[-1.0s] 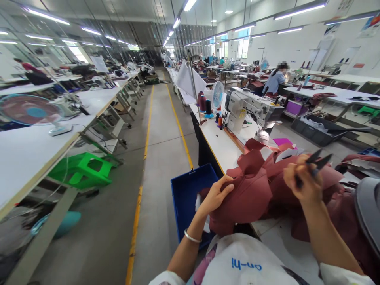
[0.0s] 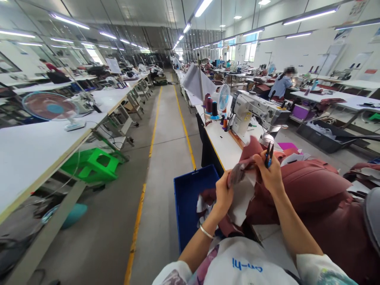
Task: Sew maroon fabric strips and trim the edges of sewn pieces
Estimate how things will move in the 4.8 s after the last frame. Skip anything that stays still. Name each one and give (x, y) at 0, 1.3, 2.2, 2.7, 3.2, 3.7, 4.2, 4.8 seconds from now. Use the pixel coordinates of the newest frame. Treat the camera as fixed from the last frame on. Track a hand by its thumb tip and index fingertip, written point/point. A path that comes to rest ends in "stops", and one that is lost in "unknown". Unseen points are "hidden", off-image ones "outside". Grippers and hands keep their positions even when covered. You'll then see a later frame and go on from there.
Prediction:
blue-handled thread snips: (269, 156) hidden (234, 194) (352, 127) (310, 173) (286, 200) (275, 209) (251, 195)
sewn maroon fabric piece: (242, 188) (246, 186) (221, 170) (281, 144) (306, 183) stops
sewn maroon fabric piece: hidden hidden hidden (253, 201) (261, 205) (259, 207) (247, 207) (241, 204)
left hand: (236, 178)/(238, 172) (235, 171)/(235, 176) (213, 159)/(215, 158) (262, 205)/(258, 193) (258, 199)/(266, 193) (257, 200)/(265, 196) (250, 202)/(243, 196) (239, 187)/(242, 191)
right hand: (258, 158)/(264, 164) (255, 188)/(253, 189) (226, 194)/(230, 191) (316, 128)/(337, 134) (347, 182)/(350, 194) (278, 190)/(282, 204) (272, 210)/(272, 212) (251, 200)/(256, 198)

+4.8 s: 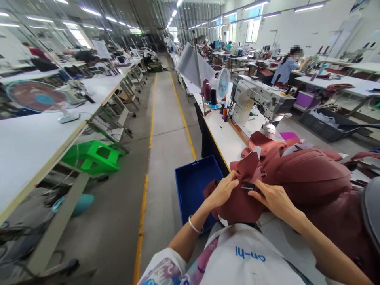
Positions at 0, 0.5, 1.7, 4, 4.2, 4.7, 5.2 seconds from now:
blue-handled thread snips: (251, 187) (255, 187) (260, 176) (371, 175) (319, 197) (284, 199) (275, 195)
sewn maroon fabric piece: (240, 196) (246, 196) (236, 182) (312, 172) (318, 173) stops
sewn maroon fabric piece: hidden hidden hidden (267, 198) (266, 200) (260, 204) (250, 183)
left hand: (238, 180)/(241, 183) (243, 180)/(247, 184) (234, 167)/(233, 173) (265, 200)/(267, 200) (264, 202)/(266, 201) (261, 203)/(265, 202) (255, 196)/(254, 185)
right hand: (251, 193)/(256, 190) (253, 193)/(258, 191) (250, 177)/(253, 178) (352, 174)/(363, 183) (317, 185)/(314, 197) (275, 188)/(280, 200) (267, 201)/(266, 194)

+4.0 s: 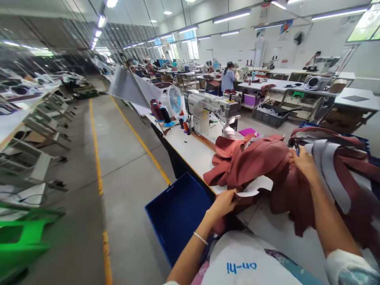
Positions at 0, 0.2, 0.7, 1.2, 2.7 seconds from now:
blue-handled thread snips: (296, 147) (273, 178) (251, 191) (236, 195) (241, 164)
sewn maroon fabric piece: (240, 196) (240, 199) (235, 206) (211, 196) (214, 189)
left hand: (239, 199)/(241, 198) (239, 201)/(241, 200) (237, 204)/(240, 201) (217, 206)/(217, 194) (202, 178)/(193, 167)
right hand: (287, 150)/(295, 154) (267, 169)/(270, 179) (242, 184)/(250, 194) (230, 205)/(230, 197) (219, 173)/(231, 166)

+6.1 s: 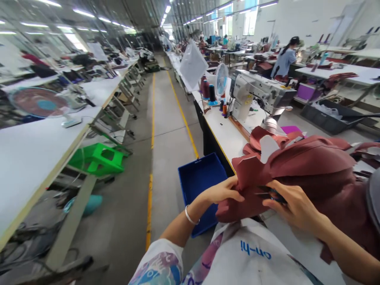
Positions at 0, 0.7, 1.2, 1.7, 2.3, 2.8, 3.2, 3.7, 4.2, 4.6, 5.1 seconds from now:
blue-handled thread snips: (272, 195) (264, 184) (265, 183) (266, 184) (274, 176) (274, 163) (275, 159) (264, 168) (271, 165) (266, 157) (363, 162)
sewn maroon fabric piece: (246, 190) (249, 199) (253, 200) (254, 198) (254, 191) (261, 167) (247, 176) (245, 172) (248, 168) (252, 149) (307, 162)
left hand: (246, 202)/(253, 187) (245, 189)/(247, 173) (249, 187)/(252, 174) (251, 186)/(257, 167) (251, 182)/(254, 168) (259, 192)/(249, 157) (244, 176)/(250, 160) (239, 163)/(241, 157) (239, 159)/(238, 153) (224, 152)/(218, 133) (278, 194)/(276, 188)
right hand: (266, 204)/(268, 196) (260, 191)/(263, 183) (263, 193)/(263, 184) (266, 193)/(263, 184) (267, 178)/(271, 176) (259, 162)/(269, 166) (265, 161)/(272, 162) (260, 173)/(264, 169) (261, 170)/(264, 168) (248, 156)/(263, 157) (358, 151)/(361, 159)

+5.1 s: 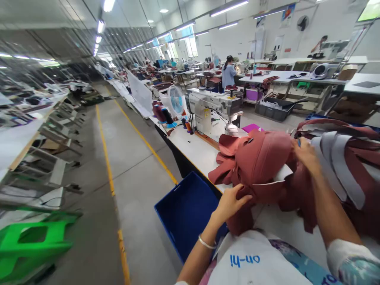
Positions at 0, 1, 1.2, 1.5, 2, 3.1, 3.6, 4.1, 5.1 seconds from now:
blue-handled thread snips: (298, 142) hidden hidden hidden (267, 200) (237, 197) (231, 195) (236, 168) (225, 179)
sewn maroon fabric piece: (245, 207) (240, 203) (238, 204) (237, 206) (241, 212) (228, 219) (227, 217) (214, 197) (212, 187)
left hand: (252, 196)/(249, 191) (249, 208)/(255, 204) (250, 210)/(255, 206) (246, 210)/(253, 203) (242, 212)/(243, 201) (214, 198)/(217, 189) (213, 198)/(217, 189) (210, 199)/(190, 175) (202, 182)/(204, 181)
right hand: (293, 136)/(297, 141) (263, 194)/(271, 206) (255, 196)/(265, 206) (254, 197)/(263, 206) (255, 193)/(264, 204) (240, 206)/(239, 196) (237, 198)/(240, 191) (220, 180)/(232, 178) (226, 185)/(228, 178)

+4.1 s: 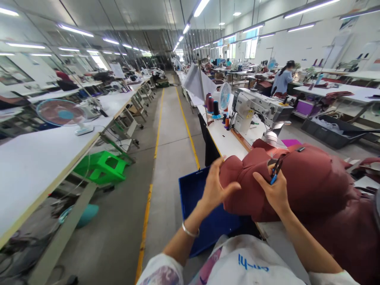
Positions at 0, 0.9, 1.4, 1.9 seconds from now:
blue-handled thread snips: (276, 170) (257, 177) (262, 179) (312, 132)
sewn maroon fabric piece: (246, 186) (242, 179) (239, 173) (274, 133)
left hand: (243, 186)/(231, 159) (236, 171)/(236, 171) (226, 155)/(225, 156) (274, 71)/(285, 75)
right hand: (256, 174)/(267, 178) (257, 182)/(260, 178) (250, 183)/(257, 178) (285, 132)/(298, 135)

